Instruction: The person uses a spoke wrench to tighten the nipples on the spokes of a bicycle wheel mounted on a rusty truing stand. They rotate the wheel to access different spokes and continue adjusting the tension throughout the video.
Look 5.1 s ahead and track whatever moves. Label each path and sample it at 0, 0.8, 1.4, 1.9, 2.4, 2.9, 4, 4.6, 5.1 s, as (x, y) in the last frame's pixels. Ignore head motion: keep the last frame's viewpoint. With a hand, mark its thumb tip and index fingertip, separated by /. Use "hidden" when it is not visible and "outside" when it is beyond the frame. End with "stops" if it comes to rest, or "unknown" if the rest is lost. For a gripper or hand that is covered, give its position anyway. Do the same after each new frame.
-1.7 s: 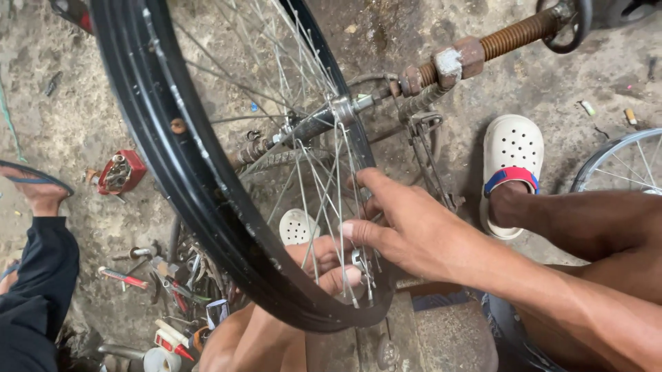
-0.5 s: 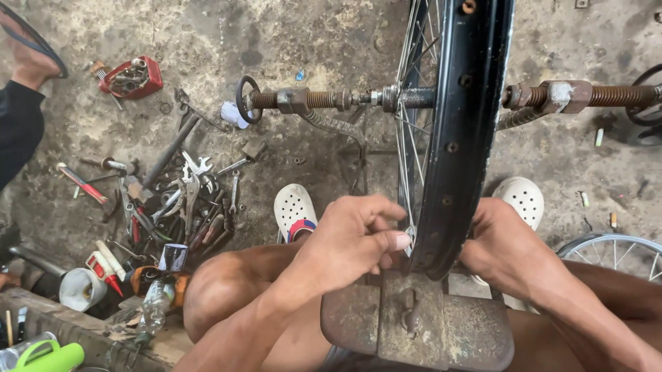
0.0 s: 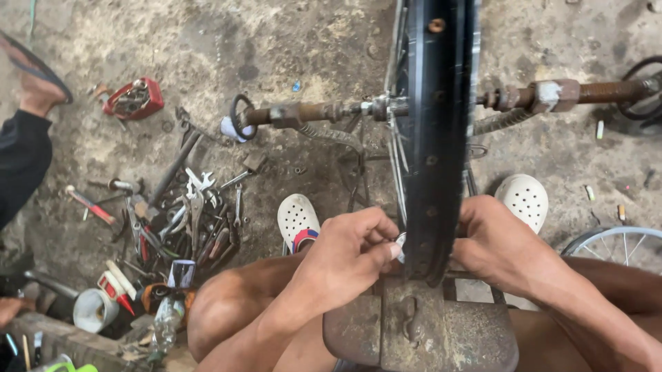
black-rimmed bicycle wheel: (424, 106) (419, 107) (422, 107) (420, 116) (411, 113) (412, 112) (419, 110) (422, 114) (425, 117)
round metal spoke wrench: (400, 246) (403, 247) (406, 247) (407, 253) (405, 252) (411, 250) (410, 255) (417, 260) (423, 262)
left hand: (395, 247)/(395, 244) (385, 248)/(401, 225) (396, 248)/(390, 219) (394, 248)/(391, 228) (397, 248)/(388, 227) (408, 254)/(407, 251) (389, 256)/(391, 263) (413, 263)/(405, 265) (418, 269)/(425, 254)
right hand: (417, 246)/(413, 250) (410, 251)/(425, 234) (412, 257)/(429, 252) (411, 262)/(404, 246) (423, 263)/(430, 251) (422, 262)/(419, 250) (437, 260)/(442, 248) (433, 248)/(437, 243) (428, 227)/(438, 221)

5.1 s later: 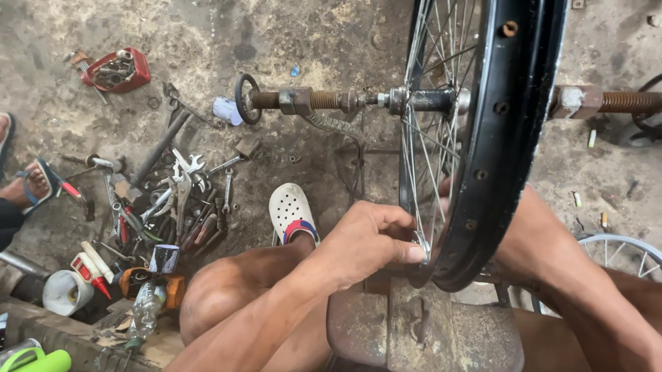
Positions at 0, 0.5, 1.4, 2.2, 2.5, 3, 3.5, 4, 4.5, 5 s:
black-rimmed bicycle wheel: (434, 100) (425, 100) (423, 87) (408, 99) (399, 98) (399, 97) (414, 97) (394, 102) (410, 98) (404, 99)
round metal spoke wrench: (423, 249) (415, 247) (407, 251) (416, 251) (420, 251) (403, 253) (415, 254) (412, 251) (408, 247) (405, 255)
left hand: (419, 256)/(425, 242) (411, 249)/(408, 240) (387, 241)/(383, 231) (408, 237)/(411, 238) (425, 243)/(422, 227) (373, 233)/(368, 231) (385, 236)/(384, 225) (419, 231)/(420, 212) (396, 228)/(391, 225) (399, 257)/(408, 249)
right hand: (431, 214)/(441, 208) (424, 198)/(422, 168) (414, 210)/(406, 170) (411, 220)/(397, 168) (404, 215)/(404, 164) (394, 219)/(422, 172) (406, 212)/(423, 177) (402, 220)/(407, 168) (404, 217)/(407, 177) (398, 215)/(419, 178)

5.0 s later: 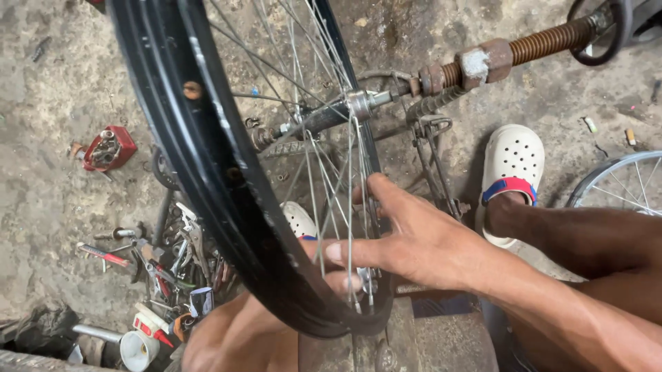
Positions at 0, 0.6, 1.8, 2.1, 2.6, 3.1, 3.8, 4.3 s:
black-rimmed bicycle wheel: (325, 118) (331, 119) (319, 122) (334, 122) (337, 125) (328, 125) (326, 124) (318, 132)
round metal spoke wrench: (366, 279) hidden hidden (358, 272) (362, 279) (365, 285) (368, 294) hidden
left hand: (355, 285)/(372, 269) (366, 274)/(370, 254) (359, 268)/(367, 255) (352, 276)/(363, 261) (355, 278)/(349, 276) (352, 290)/(368, 275) (359, 290)/(358, 271) (360, 274)/(361, 254)
right hand: (339, 248)/(377, 184) (343, 261)/(342, 229) (351, 254)/(345, 198) (342, 255)/(349, 203) (349, 248)/(362, 203) (357, 260)/(368, 224) (331, 260)/(367, 210) (341, 261)/(363, 192)

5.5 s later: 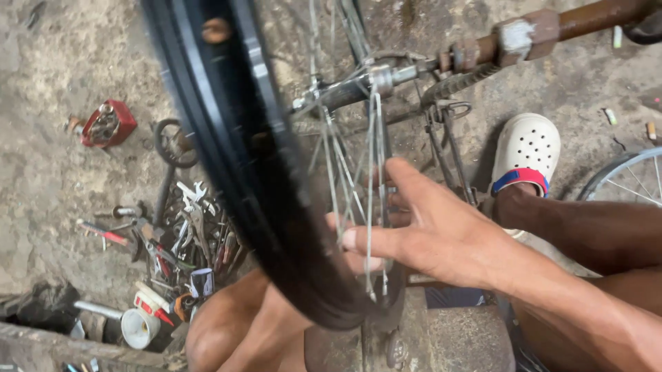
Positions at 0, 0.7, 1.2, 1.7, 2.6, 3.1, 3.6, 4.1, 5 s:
black-rimmed bicycle wheel: (343, 93) (342, 102) (373, 99) (363, 99) (364, 102) (348, 93) (346, 96) (375, 97) (365, 97)
round metal spoke wrench: (381, 266) (386, 278) (387, 260) (385, 262) (388, 263) (390, 264) (391, 271) (319, 225) (315, 231)
left hand: (377, 265)/(359, 243) (301, 255)/(349, 235) (384, 265)/(384, 249) (382, 265)/(378, 251) (386, 240)/(369, 258) (378, 266)/(377, 253) (369, 270)/(371, 250) (313, 234)/(310, 218) (314, 246)/(308, 229)
right hand: (356, 238)/(382, 178) (349, 246)/(371, 202) (366, 238)/(378, 208) (361, 233)/(383, 188) (363, 238)/(375, 240) (365, 227)/(380, 177) (371, 233)/(396, 164) (399, 230)/(387, 208) (426, 200)/(417, 196)

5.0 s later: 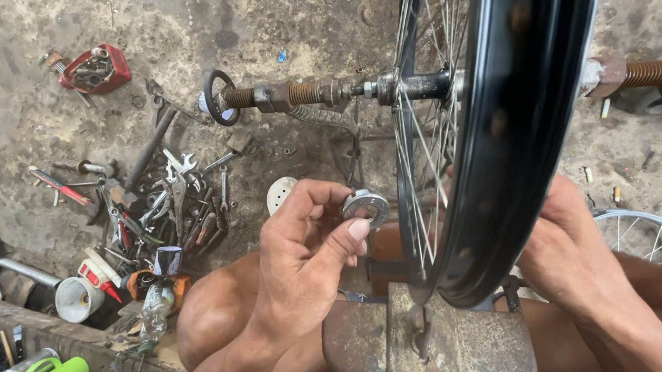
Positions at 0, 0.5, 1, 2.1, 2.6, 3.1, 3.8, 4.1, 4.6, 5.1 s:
black-rimmed bicycle wheel: (434, 87) (435, 88) (436, 88) (437, 88) (435, 89) (438, 91) (441, 88) (418, 82) (416, 83) (419, 90)
round metal spoke wrench: (365, 209) (368, 209) (365, 210) (367, 209) (367, 208) (367, 207) (371, 207) (380, 215) (394, 226) (437, 210)
left hand: (362, 223)/(356, 205) (365, 222)/(358, 202) (362, 221)/(354, 203) (365, 223)/(356, 203) (363, 221)/(355, 203) (363, 219)/(356, 203) (367, 221)/(359, 201) (374, 227)/(377, 221) (376, 234)/(360, 195) (427, 242)/(430, 204)
right hand: (477, 198)/(460, 196) (461, 199)/(445, 186) (524, 167)/(492, 175) (449, 205)/(438, 190) (487, 193)/(476, 187) (447, 230)/(446, 218) (440, 225)/(425, 209) (428, 219)/(416, 211) (426, 222)/(410, 214) (433, 220)/(425, 211)

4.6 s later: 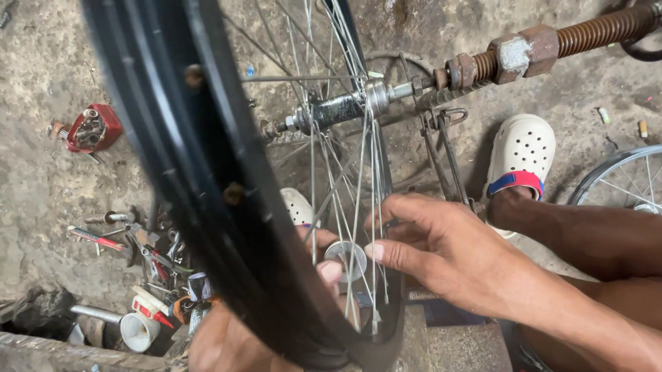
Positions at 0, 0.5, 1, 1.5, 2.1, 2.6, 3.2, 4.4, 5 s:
black-rimmed bicycle wheel: (339, 110) (347, 113) (336, 116) (339, 119) (339, 115) (346, 124) (342, 125) (341, 129) (362, 120)
round metal spoke wrench: (344, 260) (360, 257) (352, 268) (350, 265) (341, 267) (357, 290) (375, 292) (381, 293) (374, 290)
left hand: (322, 275)/(309, 233) (354, 291)/(349, 255) (337, 269)/(337, 246) (328, 268)/(337, 265) (329, 299)/(313, 266) (338, 288)/(349, 275) (356, 295)/(369, 285) (381, 294)/(368, 298) (366, 269)/(356, 283)
right hand: (372, 253)/(362, 242) (382, 248)/(379, 234) (368, 234)/(372, 221) (376, 253)/(376, 253) (385, 218)/(390, 206) (374, 240)/(377, 194) (380, 243)/(385, 193) (389, 258)/(395, 211) (389, 270)/(381, 268)

